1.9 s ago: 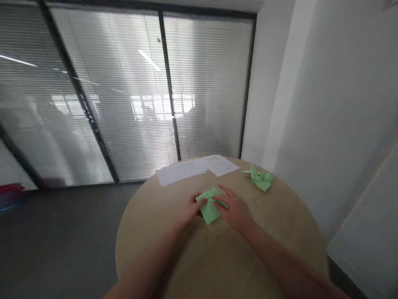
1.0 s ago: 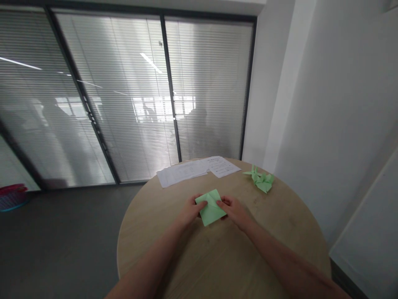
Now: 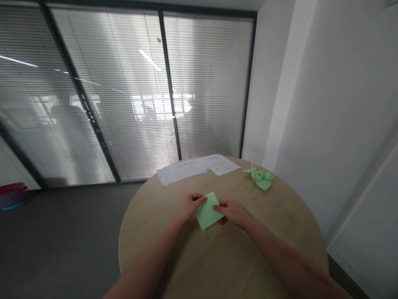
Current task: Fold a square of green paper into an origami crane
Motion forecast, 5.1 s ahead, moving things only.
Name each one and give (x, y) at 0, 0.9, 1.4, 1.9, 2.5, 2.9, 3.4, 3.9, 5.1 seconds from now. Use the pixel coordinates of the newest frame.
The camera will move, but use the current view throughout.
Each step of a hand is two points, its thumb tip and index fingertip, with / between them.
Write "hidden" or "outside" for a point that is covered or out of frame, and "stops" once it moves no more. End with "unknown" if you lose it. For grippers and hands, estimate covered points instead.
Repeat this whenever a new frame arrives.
folded green origami paper: (208, 211) (205, 209) (206, 208) (206, 203) (209, 212) (209, 207) (208, 205) (203, 199) (209, 211)
right hand: (212, 207)/(213, 212) (213, 208)/(217, 213) (214, 206)/(216, 213) (217, 201)/(215, 195) (216, 202)/(215, 197) (213, 207)/(213, 209) (212, 208)/(213, 208) (213, 214)/(210, 207) (218, 198)/(217, 192)

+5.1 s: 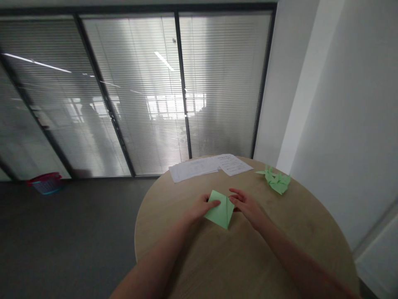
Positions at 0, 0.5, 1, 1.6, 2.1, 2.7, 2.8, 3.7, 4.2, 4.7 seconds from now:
left hand: (221, 203)/(220, 203) (214, 193)/(216, 187) (216, 204)/(220, 199) (217, 203)/(220, 199) (211, 204)/(220, 197) (220, 200)/(218, 200) (220, 200)/(219, 200) (221, 199)/(221, 201) (222, 200)/(224, 196) (223, 201)/(221, 205)
right hand: (230, 198)/(229, 191) (229, 200)/(232, 204) (230, 201)/(230, 201) (228, 202)/(229, 202) (228, 202)/(227, 201) (225, 206)/(226, 204) (225, 206)/(223, 205) (223, 206)/(220, 206) (222, 206)/(221, 209) (227, 200)/(225, 202)

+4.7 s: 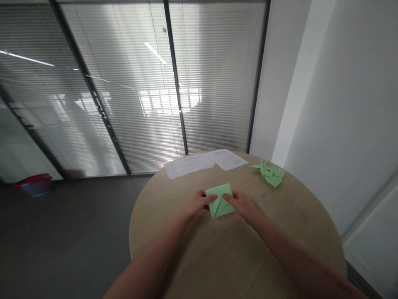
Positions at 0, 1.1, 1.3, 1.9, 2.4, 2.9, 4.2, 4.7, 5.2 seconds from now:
folded green origami paper: (220, 201) (226, 193) (227, 193) (228, 192) (228, 191) (227, 191) (221, 207) stops
left hand: (218, 197)/(217, 201) (221, 206)/(218, 208) (221, 206)/(217, 210) (224, 205)/(218, 210) (223, 205)/(218, 208) (223, 202)/(217, 208) (218, 196)/(219, 192) (214, 193)/(217, 192) (216, 194)/(216, 190)
right hand: (222, 195)/(220, 197) (230, 188)/(226, 190) (230, 187)/(228, 190) (231, 186)/(229, 189) (231, 186)/(228, 190) (230, 187)/(227, 188) (221, 199)/(219, 200) (226, 194)/(222, 192) (227, 193)/(221, 188)

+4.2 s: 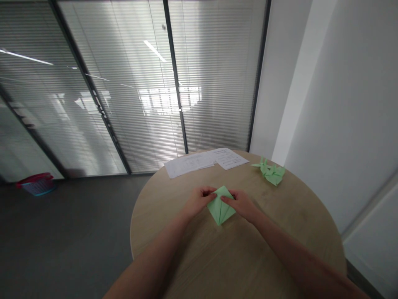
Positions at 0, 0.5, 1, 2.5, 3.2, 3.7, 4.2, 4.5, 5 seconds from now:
left hand: (218, 195)/(219, 190) (215, 192)/(217, 190) (216, 193)/(216, 188) (217, 196)/(216, 199) (217, 197)/(217, 202) (216, 192)/(215, 199) (216, 190)/(216, 189) (215, 193)/(216, 189) (211, 188)/(207, 187)
right hand: (221, 197)/(220, 199) (227, 193)/(222, 191) (228, 191)/(221, 187) (221, 196)/(222, 204) (220, 198)/(224, 206) (224, 192)/(224, 199) (226, 189)/(224, 194) (225, 189)/(222, 195) (224, 193)/(224, 186)

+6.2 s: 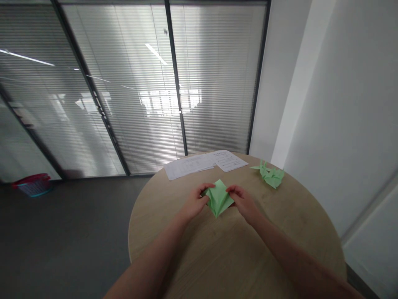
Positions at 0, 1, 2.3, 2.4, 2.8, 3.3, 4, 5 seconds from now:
left hand: (207, 200)/(214, 188) (207, 195)/(212, 184) (208, 192)/(211, 185) (209, 190)/(212, 187) (210, 187)/(212, 190) (207, 185)/(207, 193) (212, 189)/(212, 191) (215, 192)/(216, 192)
right hand: (228, 192)/(226, 192) (225, 195)/(226, 189) (225, 196)/(226, 191) (225, 195)/(225, 189) (228, 191)/(221, 190) (223, 195)/(217, 190) (224, 192)/(221, 193) (229, 196)/(221, 191)

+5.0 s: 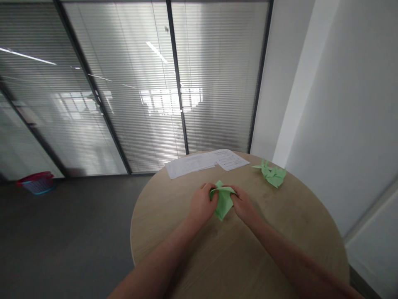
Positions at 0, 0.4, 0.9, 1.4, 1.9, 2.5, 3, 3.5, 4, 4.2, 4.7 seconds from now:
left hand: (216, 191)/(217, 191) (210, 186)/(211, 189) (207, 183)/(214, 180) (215, 189)/(218, 185) (215, 190)/(212, 192) (213, 188)/(208, 194) (211, 188)/(211, 185) (203, 180)/(205, 183) (206, 185)/(208, 183) (205, 184)/(208, 184) (198, 185)/(201, 185)
right hand: (230, 195)/(222, 190) (227, 191)/(218, 188) (223, 194)/(218, 188) (227, 192)/(221, 188) (226, 192)/(224, 182) (217, 201)/(217, 203) (219, 208)/(220, 209) (220, 211)/(219, 209) stops

